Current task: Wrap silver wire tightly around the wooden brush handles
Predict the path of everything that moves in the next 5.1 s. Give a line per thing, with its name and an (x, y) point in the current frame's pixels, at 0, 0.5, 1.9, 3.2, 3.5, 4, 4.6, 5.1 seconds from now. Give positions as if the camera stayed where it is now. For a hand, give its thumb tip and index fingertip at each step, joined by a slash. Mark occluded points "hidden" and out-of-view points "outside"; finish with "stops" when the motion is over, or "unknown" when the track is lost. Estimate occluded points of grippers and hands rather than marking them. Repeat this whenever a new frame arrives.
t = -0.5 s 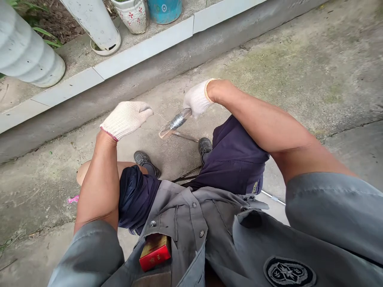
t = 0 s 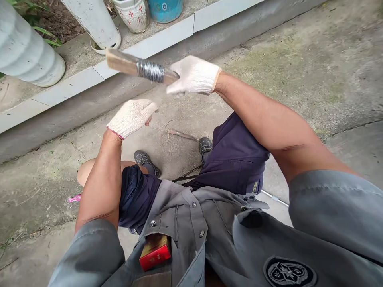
wooden handle with silver wire coil: (160, 74) (182, 104) (146, 91) hidden (166, 81) (177, 105) (167, 92) (182, 118)
thin silver wire strand: (152, 92) hidden hidden hidden hidden hidden (164, 103) hidden
left hand: (154, 108)/(154, 119) (153, 111)/(150, 121) (146, 89)/(143, 104) (153, 113)/(151, 127) (159, 119)/(160, 125) (152, 106)/(148, 115) (167, 112)/(163, 121) (160, 112)/(155, 120)
right hand: (167, 89)/(175, 89) (194, 105)/(196, 101) (153, 94)/(156, 96) unknown

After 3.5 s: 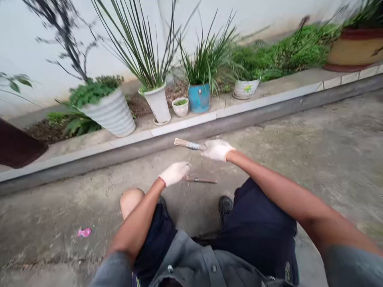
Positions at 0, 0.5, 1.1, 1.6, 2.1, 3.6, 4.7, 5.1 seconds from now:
wooden handle with silver wire coil: (199, 147) (205, 162) (199, 152) (208, 174) (202, 152) (194, 152) (188, 141) (193, 141)
left hand: (191, 170)/(190, 175) (187, 161)/(183, 166) (197, 167)/(193, 173) (192, 166)/(187, 171) (196, 167)/(192, 173) (187, 158)/(185, 165) (186, 148)/(184, 157) (189, 147)/(188, 154)
right hand: (202, 155)/(207, 154) (213, 161)/(211, 161) (203, 157)/(206, 156) (218, 170)/(215, 173) (199, 159)/(205, 158) (191, 158)/(192, 156) (190, 145)/(192, 144) (193, 145)/(197, 143)

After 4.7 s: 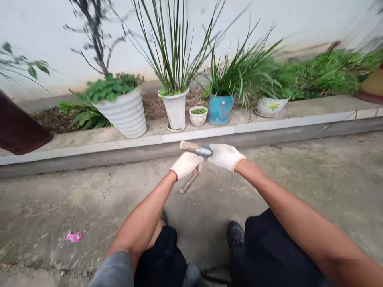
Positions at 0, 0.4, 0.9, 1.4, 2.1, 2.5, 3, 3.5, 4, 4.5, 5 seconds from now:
wooden handle with silver wire coil: (206, 151) (212, 152) (212, 153) (221, 147) (218, 158) (229, 171) (223, 153) (226, 183) (229, 157) (221, 164) (228, 168)
thin silver wire strand: hidden hidden hidden (206, 157) hidden hidden (213, 163) hidden hidden hidden hidden
left hand: (204, 160)/(201, 170) (208, 159)/(205, 167) (210, 160)/(207, 167) (204, 164)/(202, 172) (211, 170)/(207, 178) (210, 174)/(209, 181) (210, 172)/(208, 180) (208, 169)/(207, 177) (214, 175)/(213, 182) (207, 170)/(206, 174) (208, 171)/(205, 178)
right hand: (208, 157)/(210, 155) (211, 158)/(215, 156) (210, 157)/(214, 156) (222, 151)/(223, 149) (217, 170)/(220, 166) (236, 174)/(236, 173) (223, 165)/(228, 162) (232, 188)/(234, 185) (232, 165)/(233, 162) (223, 178)/(226, 173) (234, 175)/(235, 172)

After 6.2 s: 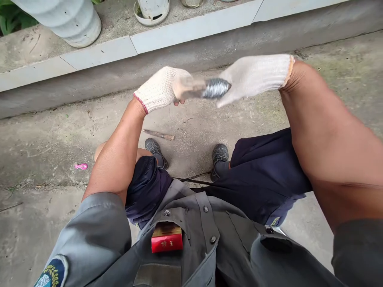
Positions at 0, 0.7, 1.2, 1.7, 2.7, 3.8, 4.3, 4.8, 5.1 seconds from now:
wooden handle with silver wire coil: (217, 88) (215, 104) (222, 49) (216, 95) (217, 102) (216, 81) (231, 56) (221, 85) (230, 34)
left hand: (194, 91)/(192, 100) (192, 90)/(188, 99) (195, 85)/(193, 94) (197, 87)/(196, 94) (195, 89)/(194, 97) (198, 92)/(202, 97) (198, 88)/(199, 98) (201, 90)/(200, 90) (203, 87)/(203, 97)
right hand: (216, 108)/(225, 98) (222, 115)/(231, 107) (219, 69)/(226, 66) (218, 110)/(225, 101) (213, 108)/(223, 101) (213, 105)/(222, 95) (228, 73)/(235, 68) (217, 96)/(220, 93) (225, 66)/(229, 69)

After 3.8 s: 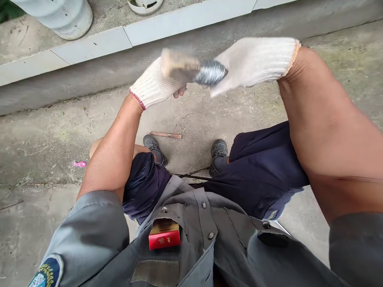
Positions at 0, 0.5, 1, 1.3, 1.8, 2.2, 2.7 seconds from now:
wooden handle with silver wire coil: (212, 73) (229, 46) (218, 77) (226, 21) (215, 96) (210, 51) (223, 73)
thin silver wire strand: hidden hidden hidden (196, 57) (194, 89) (189, 63) hidden
left hand: (193, 84)/(198, 91) (193, 80)/(195, 91) (197, 82)/(197, 83) (199, 79)/(199, 90) (185, 81)/(180, 95) (189, 81)/(187, 93) (185, 84)/(180, 94)
right hand: (210, 98)/(219, 88) (225, 64)/(233, 59) (214, 88)/(217, 85) (222, 56)/(227, 60) (225, 102)/(233, 96) (211, 82)/(211, 82) (235, 79)/(234, 77)

